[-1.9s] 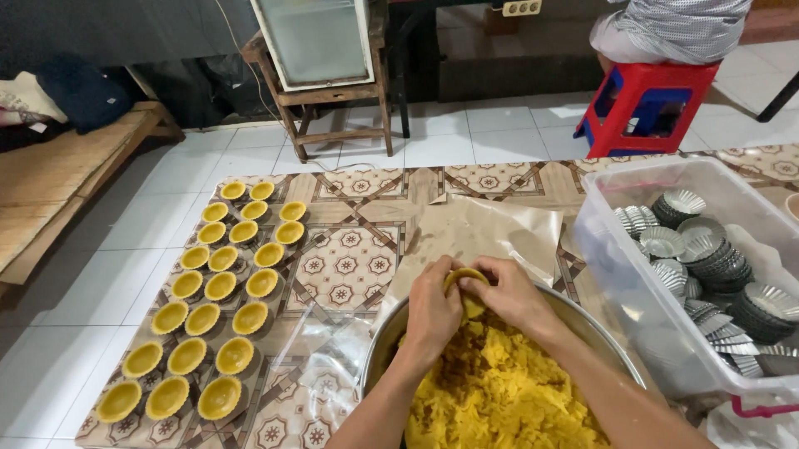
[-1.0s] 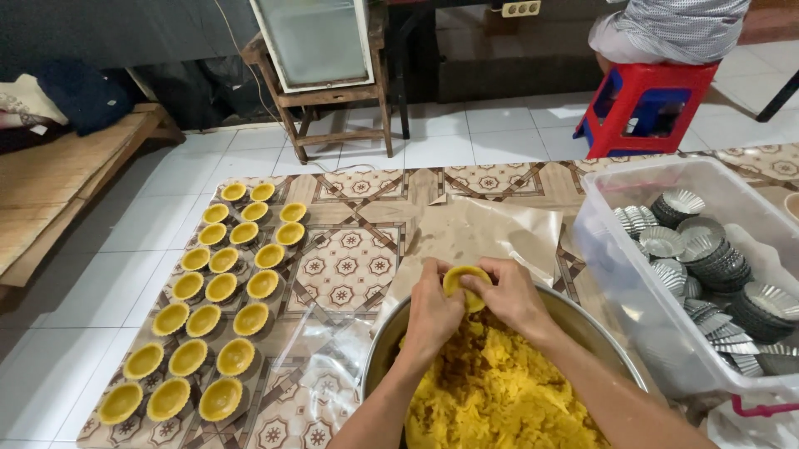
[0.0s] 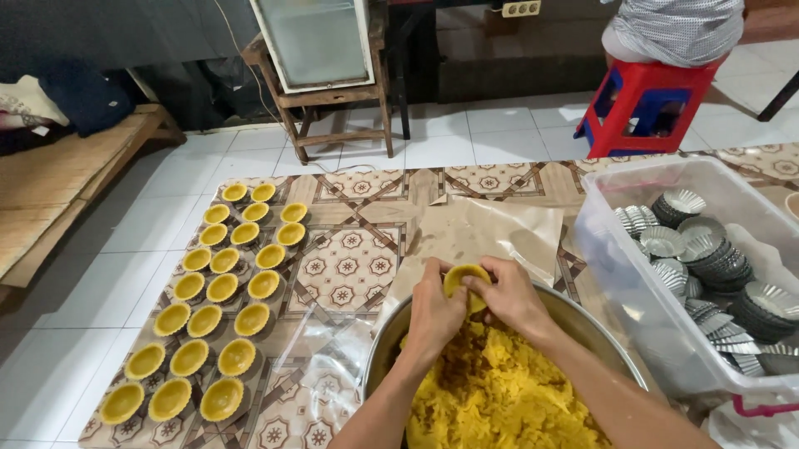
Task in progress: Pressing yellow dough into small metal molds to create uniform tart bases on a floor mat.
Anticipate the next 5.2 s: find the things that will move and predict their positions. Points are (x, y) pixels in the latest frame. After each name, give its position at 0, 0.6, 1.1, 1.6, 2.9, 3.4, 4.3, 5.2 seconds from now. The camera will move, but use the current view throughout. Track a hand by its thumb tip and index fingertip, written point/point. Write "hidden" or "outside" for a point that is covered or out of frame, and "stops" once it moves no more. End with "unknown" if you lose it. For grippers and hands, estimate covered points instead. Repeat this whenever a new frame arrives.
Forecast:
left hand: (461, 292)/(461, 276) (461, 290)/(464, 267) (456, 287)/(461, 280) (454, 276)/(462, 276) (457, 290)/(457, 277) (452, 287)/(456, 285) (452, 287)/(452, 281) (477, 293)/(444, 257)

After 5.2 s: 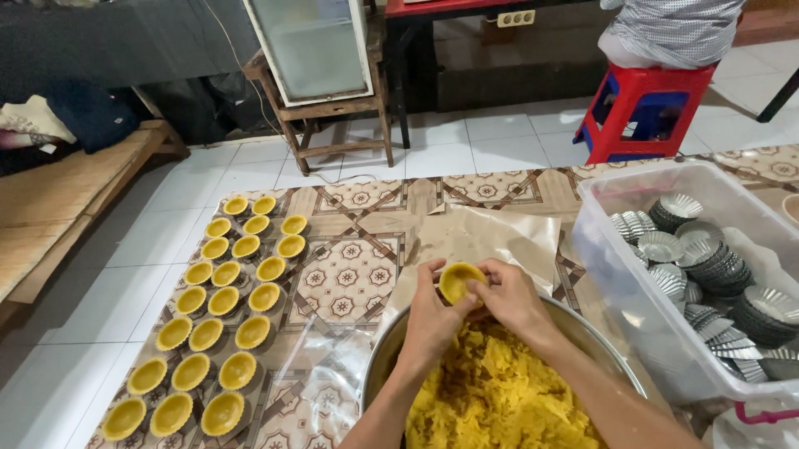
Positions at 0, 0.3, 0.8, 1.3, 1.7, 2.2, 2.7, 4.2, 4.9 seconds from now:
small metal tart mold lined with yellow dough: (462, 284) (454, 280) (443, 286) (449, 289) (448, 295) (446, 300) (439, 299) (455, 270) (460, 285)
left hand: (475, 300)/(441, 264) (459, 258)/(440, 252) (415, 251)/(426, 249) (463, 275)/(452, 268) (432, 253)/(435, 268) (408, 251)/(433, 255) (405, 250)/(433, 271) (470, 293)/(450, 249) (463, 312)/(459, 274)
right hand: (467, 287)/(464, 280) (460, 275)/(461, 278) (465, 276)/(464, 288) (476, 267)/(468, 275) (454, 295)/(455, 289) (462, 285)/(466, 293) (472, 282)/(469, 301) (468, 273)/(470, 274) (480, 271)/(485, 283)

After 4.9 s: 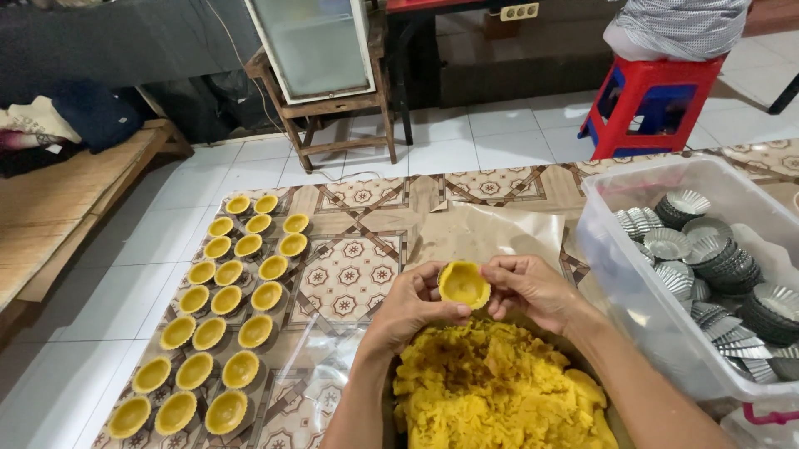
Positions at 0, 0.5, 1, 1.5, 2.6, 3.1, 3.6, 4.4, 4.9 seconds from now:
small metal tart mold lined with yellow dough: (463, 286) (446, 270) (454, 278) (456, 281) (466, 294) (466, 297) (465, 301) (469, 302) (466, 295)
left hand: (466, 313)/(461, 275) (452, 297)/(448, 264) (453, 293)/(453, 268) (434, 251)/(468, 264) (470, 299)/(464, 270) (457, 291)/(466, 283) (458, 292)/(460, 287) (468, 296)/(465, 289) (456, 287)/(457, 287)
right hand: (482, 272)/(488, 284) (487, 284)/(474, 294) (480, 266)/(464, 262) (468, 283)/(465, 252) (477, 288)/(477, 293) (467, 292)/(468, 298) (469, 292)/(466, 298) (465, 301)/(463, 297) (466, 291)/(466, 290)

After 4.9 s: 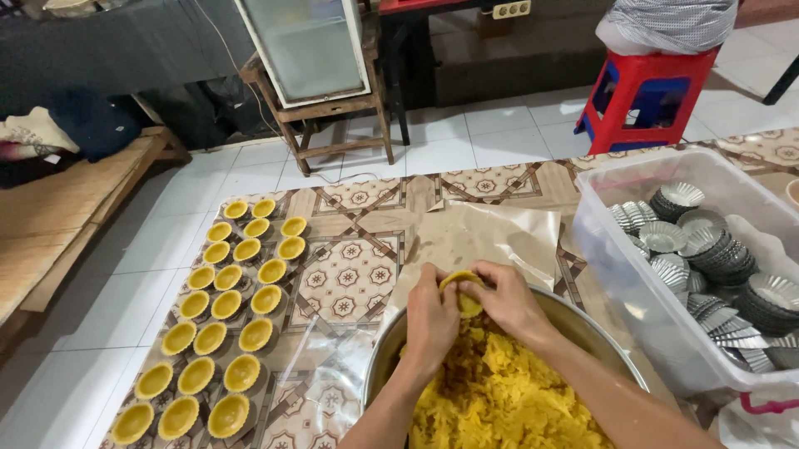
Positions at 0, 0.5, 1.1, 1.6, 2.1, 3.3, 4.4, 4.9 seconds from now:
left hand: (451, 285)/(452, 285) (456, 284)/(457, 282) (451, 290)/(463, 284) (446, 284)/(455, 281) (477, 307)/(436, 254) (470, 316)/(457, 253) (479, 318)/(476, 268) (459, 298)/(464, 286)
right hand: (462, 289)/(462, 288) (464, 289)/(469, 294) (461, 290)/(464, 296) (458, 294)/(460, 294) (462, 286)/(462, 283) (469, 272)/(464, 273) (463, 274)/(462, 275) (465, 287)/(463, 290)

